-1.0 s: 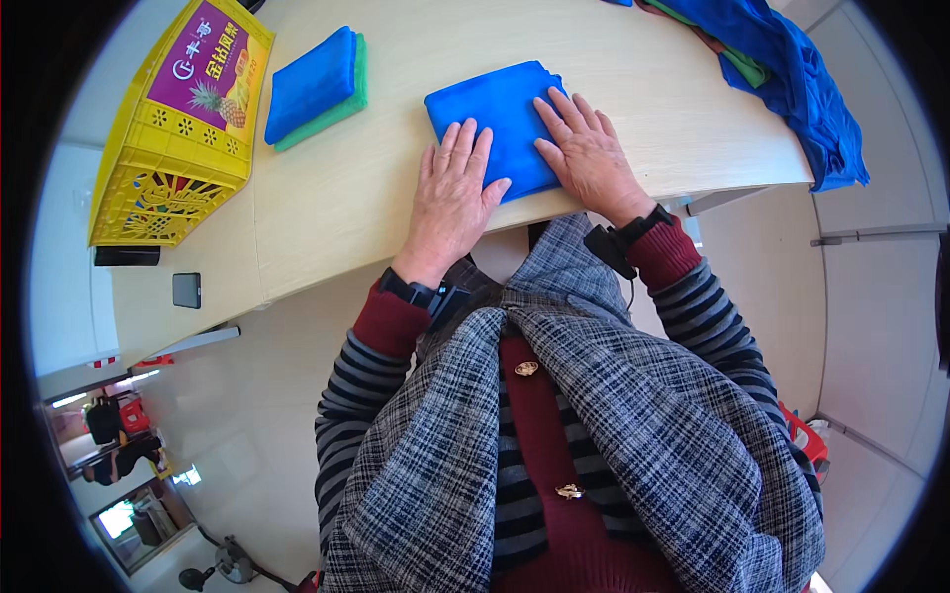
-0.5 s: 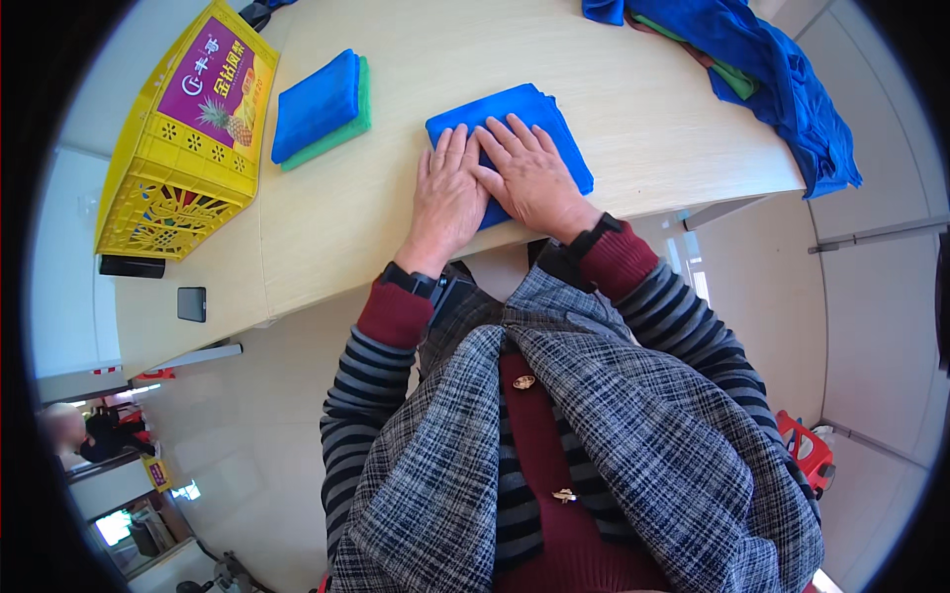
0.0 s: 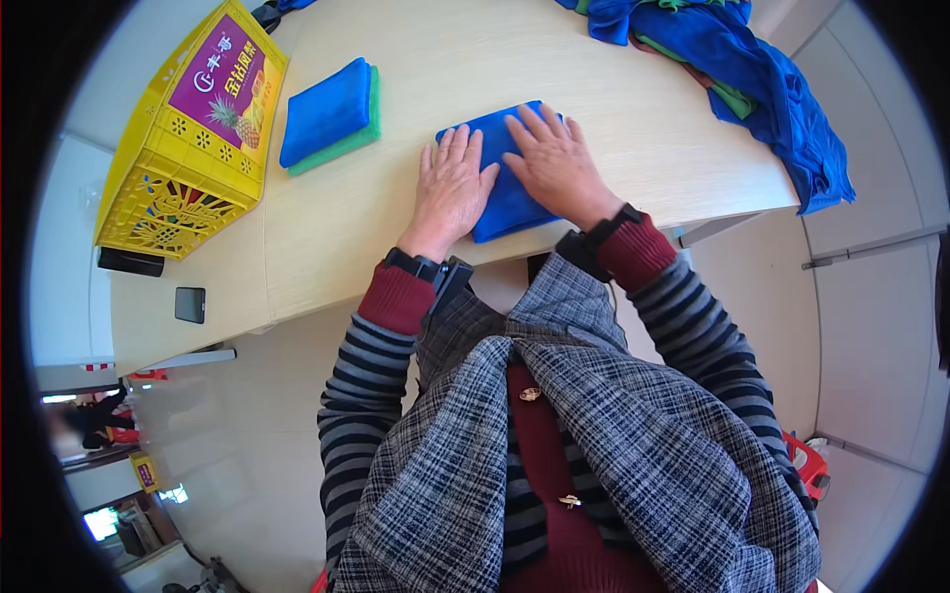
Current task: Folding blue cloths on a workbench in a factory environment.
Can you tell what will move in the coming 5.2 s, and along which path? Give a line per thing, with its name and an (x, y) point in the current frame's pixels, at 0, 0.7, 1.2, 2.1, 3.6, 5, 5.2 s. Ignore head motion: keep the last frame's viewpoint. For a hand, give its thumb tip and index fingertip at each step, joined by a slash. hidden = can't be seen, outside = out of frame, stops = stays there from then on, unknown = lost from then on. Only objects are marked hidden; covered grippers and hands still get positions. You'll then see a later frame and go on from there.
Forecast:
folded blue cloth: (505, 169) (505, 169) (481, 188) (307, 180) (320, 104) stops
loose blue cloth: hidden hidden hidden hidden (696, 36) (719, 40) (690, 46)
left hand: (490, 171)/(473, 133) (515, 215)/(497, 167) (459, 257)/(445, 225) (274, 170)/(284, 159) (400, 233)/(402, 233) (407, 232)/(408, 232) (413, 227)/(414, 227)
right hand: (510, 163)/(512, 125) (512, 187)/(515, 147) (518, 185)/(524, 143) (544, 214)/(536, 183) (705, 36)/(709, 39) outside/(692, 0) (624, 36)/(638, 46)

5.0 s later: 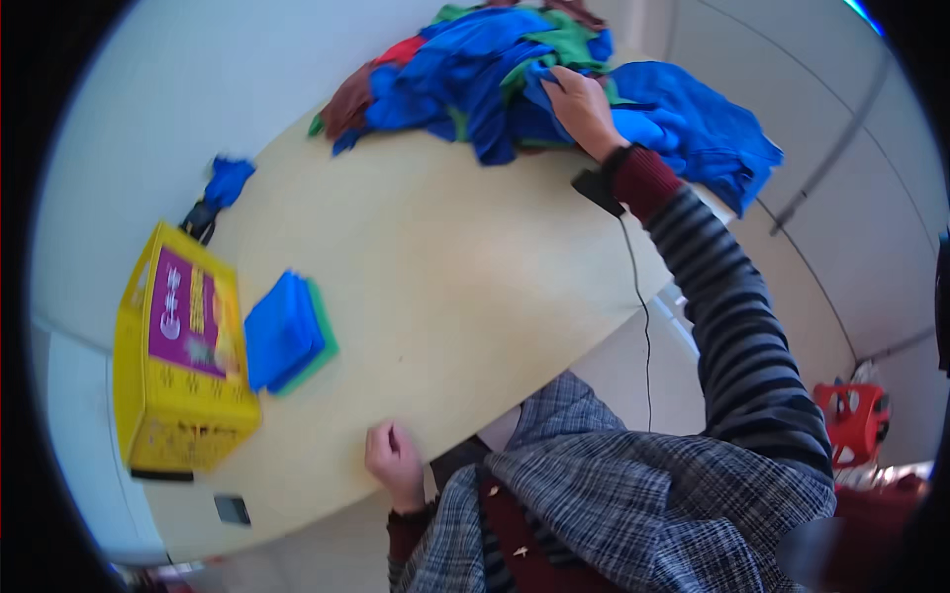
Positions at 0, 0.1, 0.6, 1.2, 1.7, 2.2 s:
loose blue cloth: (591, 113) (563, 149) (502, 333) (525, 345) (521, 337) (469, 358)
left hand: (395, 426)/(396, 426) (398, 422)/(398, 422) (415, 402)/(412, 395) (517, 312)/(497, 301) (444, 302)/(446, 305) (315, 440)/(314, 426)
right hand: (539, 79)/(550, 84) (500, 174)/(517, 176) (475, 455)/(464, 445) (589, 306)/(583, 291) (639, 270)/(647, 250) (620, 246)/(618, 231)

